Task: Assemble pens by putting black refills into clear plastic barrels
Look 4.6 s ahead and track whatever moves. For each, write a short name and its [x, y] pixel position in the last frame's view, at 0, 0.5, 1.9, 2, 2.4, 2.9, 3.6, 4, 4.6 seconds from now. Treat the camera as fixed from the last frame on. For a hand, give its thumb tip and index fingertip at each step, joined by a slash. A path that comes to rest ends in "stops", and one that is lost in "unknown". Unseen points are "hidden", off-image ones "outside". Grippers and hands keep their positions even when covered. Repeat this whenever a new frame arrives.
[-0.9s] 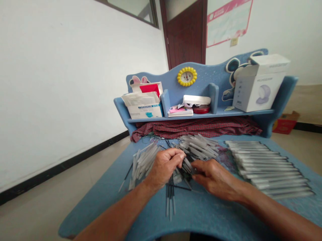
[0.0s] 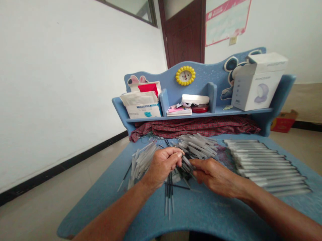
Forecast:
clear plastic pen with black refill: [193, 172] [193, 169] [194, 169] [194, 169] [194, 170] [194, 170] [194, 171] [194, 170] [201, 169]
right hand: [197, 174]/[192, 178] [195, 172]/[196, 169] [193, 171]/[191, 168] [193, 173]/[194, 168] [192, 172]/[192, 169] [192, 174]/[193, 169] [194, 172]/[196, 177] [194, 174]/[197, 175] [192, 163]/[198, 168]

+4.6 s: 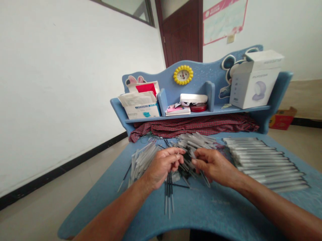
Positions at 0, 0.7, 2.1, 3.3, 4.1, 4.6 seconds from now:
clear plastic pen with black refill: [200, 168] [203, 145] [195, 164] [196, 164] [195, 147] hidden
left hand: [183, 157]/[186, 154] [191, 167]/[192, 150] [203, 183]/[203, 165] [199, 186]/[203, 163] [189, 165]/[188, 153] [191, 168]/[191, 157]
right hand: [191, 162]/[197, 166] [206, 138]/[207, 141] [194, 168]/[199, 172] [194, 165]/[197, 170] [203, 147]/[203, 151] unknown

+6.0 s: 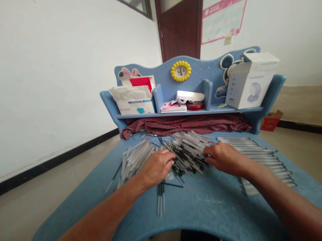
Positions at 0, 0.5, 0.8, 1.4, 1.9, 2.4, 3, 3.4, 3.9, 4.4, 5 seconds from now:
left hand: [172, 162]/[176, 164] [167, 170]/[166, 174] [168, 178]/[166, 180] [170, 182]/[168, 185] [171, 174]/[170, 177] [173, 168]/[172, 170] [169, 151]/[169, 153] [167, 150]/[167, 152] [161, 149]/[163, 146] stops
right hand: [208, 158]/[208, 160] [202, 168]/[204, 170] [203, 169]/[204, 171] [202, 169]/[203, 171] [185, 192]/[189, 193] [167, 216]/[165, 210] [181, 198]/[179, 205] [181, 188]/[180, 192] [181, 186]/[174, 179] [177, 188]/[175, 180] [174, 190]/[175, 181]

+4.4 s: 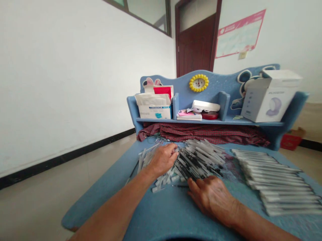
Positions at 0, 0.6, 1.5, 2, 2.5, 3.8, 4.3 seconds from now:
left hand: [177, 154]/[179, 151] [180, 152]/[180, 151] [185, 158]/[185, 156] [187, 162]/[187, 161] [186, 160]/[186, 160] [183, 171]/[184, 174] [185, 175]/[188, 177]
right hand: [192, 192]/[189, 185] [190, 194]/[190, 184] [218, 157]/[218, 161] [220, 158]/[220, 160] [219, 159]/[218, 160] [217, 158]/[219, 161] [211, 157]/[207, 153]

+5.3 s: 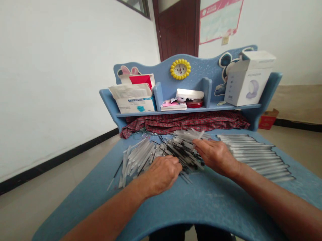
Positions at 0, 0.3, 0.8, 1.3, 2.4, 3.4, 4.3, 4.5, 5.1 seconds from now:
clear plastic pen barrel: hidden hidden [197, 158] [197, 159] [204, 143] [197, 149] [195, 153] stops
black pen refill: hidden [170, 145] [172, 145] [180, 151] hidden hidden hidden hidden hidden
left hand: [177, 171]/[176, 175] [167, 146]/[168, 147] [163, 142]/[159, 140] [169, 147]/[168, 147] [197, 170]/[194, 171] [186, 147]/[186, 146] [188, 148]/[186, 149] [187, 149]/[187, 150] [185, 147]/[185, 148]
right hand: [197, 148]/[193, 146] [195, 149]/[191, 149] [190, 157]/[191, 160] [189, 158]/[191, 161] [198, 144]/[200, 148] [195, 148]/[196, 151] [195, 150]/[196, 155] [195, 151]/[196, 155] [197, 151]/[192, 153]

